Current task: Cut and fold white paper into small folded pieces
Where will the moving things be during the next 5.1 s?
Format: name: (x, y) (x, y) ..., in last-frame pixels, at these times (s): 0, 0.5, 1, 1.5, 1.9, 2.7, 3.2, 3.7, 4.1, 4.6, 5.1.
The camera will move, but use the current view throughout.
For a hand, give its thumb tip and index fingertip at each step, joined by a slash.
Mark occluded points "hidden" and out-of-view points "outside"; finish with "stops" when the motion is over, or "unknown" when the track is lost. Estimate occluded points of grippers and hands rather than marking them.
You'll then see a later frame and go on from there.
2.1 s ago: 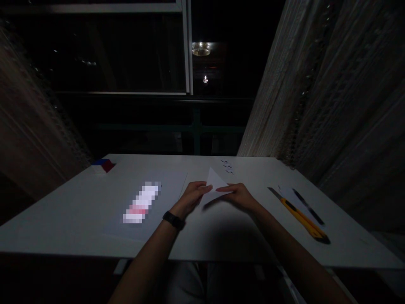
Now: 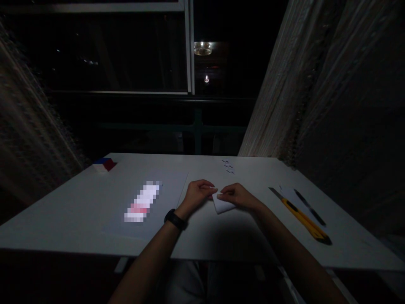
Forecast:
folded white paper: (223, 203) (228, 208) (230, 213) (232, 214) (226, 206) stops
left hand: (218, 190)/(214, 188) (219, 194)/(217, 191) (220, 199)/(219, 195) (220, 200)/(220, 196) (219, 190)/(216, 185) (219, 190)/(216, 184) (219, 189)/(216, 186) (218, 189)/(215, 188) (219, 189)/(215, 189) (219, 189)/(216, 190) (219, 190)/(217, 186)
right hand: (219, 197)/(220, 199) (223, 203)/(225, 204) (222, 204)/(223, 205) (224, 205)/(225, 205) (218, 196)/(220, 199) stops

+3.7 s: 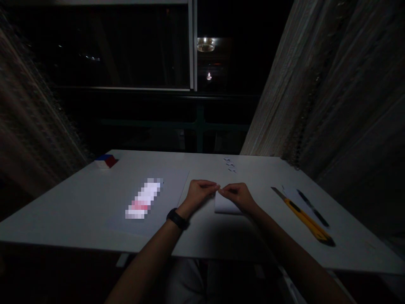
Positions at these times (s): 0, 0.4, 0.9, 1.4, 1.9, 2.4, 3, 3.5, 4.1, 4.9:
folded white paper: (225, 204) (225, 205) (225, 206) (226, 206) (226, 206) (232, 213) (232, 215) (234, 215) (231, 210) (220, 177)
left hand: (220, 187)/(217, 186) (221, 187)/(217, 187) (221, 188)/(218, 188) (221, 188)/(219, 184) (221, 189)/(220, 183) (221, 199)/(221, 194) (221, 201)/(221, 196) (221, 202)/(221, 198) (220, 189)/(218, 199) (204, 173)/(207, 182)
right hand: (220, 191)/(220, 195) (220, 192)/(221, 196) (220, 193)/(221, 196) (220, 193)/(221, 197) (220, 194)/(221, 197) (224, 202)/(225, 203) (224, 205)/(226, 206) (224, 205)/(227, 207) (222, 199)/(226, 203) (229, 177)/(224, 178)

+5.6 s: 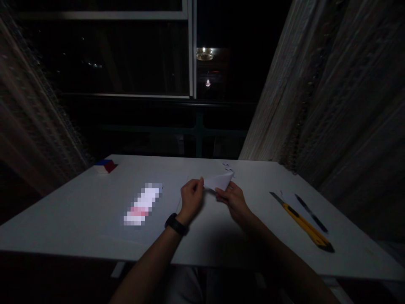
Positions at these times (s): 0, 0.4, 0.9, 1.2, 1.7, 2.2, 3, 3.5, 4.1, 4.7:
left hand: (203, 180)/(204, 189) (204, 181)/(204, 190) (202, 179)/(202, 189) (203, 180)/(204, 189) (205, 182)/(206, 189) (204, 182)/(205, 188) (204, 181)/(205, 187) (203, 181)/(204, 186) (222, 196)/(218, 201) (224, 198)/(220, 204)
right hand: (217, 190)/(221, 183) (216, 194)/(217, 189) (217, 196)/(220, 192) (218, 195)/(219, 184) (217, 192)/(221, 181) (220, 187)/(222, 180) (223, 185)/(226, 188) (222, 185)/(227, 191) stops

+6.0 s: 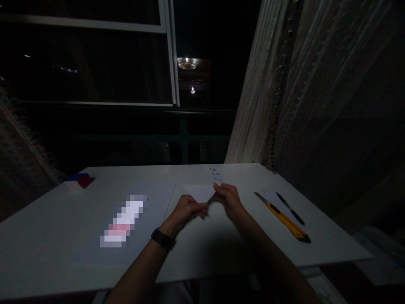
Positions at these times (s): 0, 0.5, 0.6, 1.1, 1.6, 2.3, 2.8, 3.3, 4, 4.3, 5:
folded white paper: (202, 193) (205, 195) (205, 196) (205, 195) (210, 208) (203, 197) (198, 212) (210, 214) (213, 209) (211, 218) (202, 197)
left hand: (208, 204)/(206, 209) (205, 197)/(203, 203) (206, 197)/(204, 204) (199, 191)/(201, 195) (209, 207)/(204, 210) (202, 195)/(200, 200) (197, 193)/(197, 196) (206, 205)/(205, 208) (204, 199)/(204, 203) (206, 205)/(203, 211) (198, 193)/(199, 196)
right hand: (215, 186)/(217, 191) (214, 186)/(218, 194) (216, 186)/(220, 193) (212, 188)/(217, 196) (212, 190)/(218, 196) (207, 192)/(212, 200) (201, 200)/(207, 208) (203, 197)/(209, 203) (209, 191)/(216, 199) (206, 203)/(208, 207) (211, 201)/(207, 193)

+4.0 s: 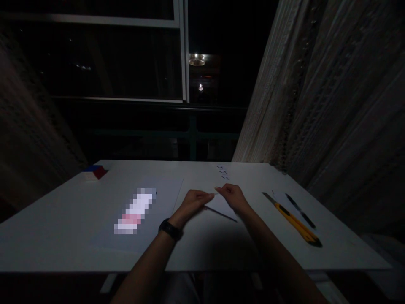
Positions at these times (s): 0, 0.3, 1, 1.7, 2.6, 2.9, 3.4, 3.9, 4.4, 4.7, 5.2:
folded white paper: (220, 206) (218, 215) (210, 194) (208, 189) (207, 183) (201, 180) (210, 185) (209, 186) (209, 186) (209, 188) (212, 189)
left hand: (212, 196)/(212, 200) (214, 202)/(210, 207) (206, 189)/(206, 193) (202, 186)/(202, 186) (203, 184)/(206, 191) (197, 181)/(201, 187) (205, 189)/(208, 194) (205, 185)/(209, 193) (202, 184)/(207, 187) (202, 185)/(205, 184) (203, 191)/(204, 183)
right hand: (217, 188)/(223, 196) (213, 200)/(215, 204) (219, 197)/(215, 190) (219, 190)/(218, 185) (216, 191)/(212, 186) (215, 191)/(214, 184) (211, 202)/(213, 192) (211, 202)/(211, 190) (211, 198)/(212, 189) (213, 195)/(212, 189) (225, 182)/(218, 187)

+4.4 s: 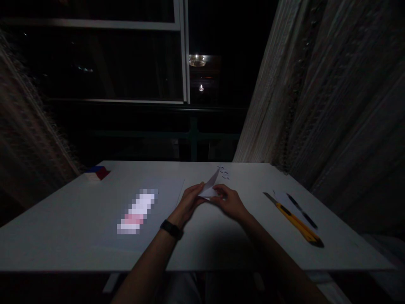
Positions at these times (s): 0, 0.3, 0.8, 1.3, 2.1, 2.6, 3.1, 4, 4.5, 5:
folded white paper: (210, 186) (210, 188) (214, 189) (214, 188) (212, 195) (212, 195) (213, 196) (214, 203) (217, 183) (204, 184)
left hand: (203, 185)/(208, 187) (203, 186)/(206, 184) (204, 191)/(205, 183) (201, 200)/(206, 185) (209, 194)/(208, 189) (208, 194)/(207, 188) (209, 196)/(209, 192) (210, 199)/(211, 193) (201, 183)/(204, 186) (201, 184)/(199, 183)
right hand: (212, 198)/(213, 189) (214, 195)/(213, 189) (226, 182)/(219, 187) (230, 180)/(225, 187) (231, 190)/(226, 185) (223, 187)/(228, 178) (218, 197)/(217, 191) (221, 201)/(217, 195) (224, 191)/(221, 182) (215, 200)/(213, 181)

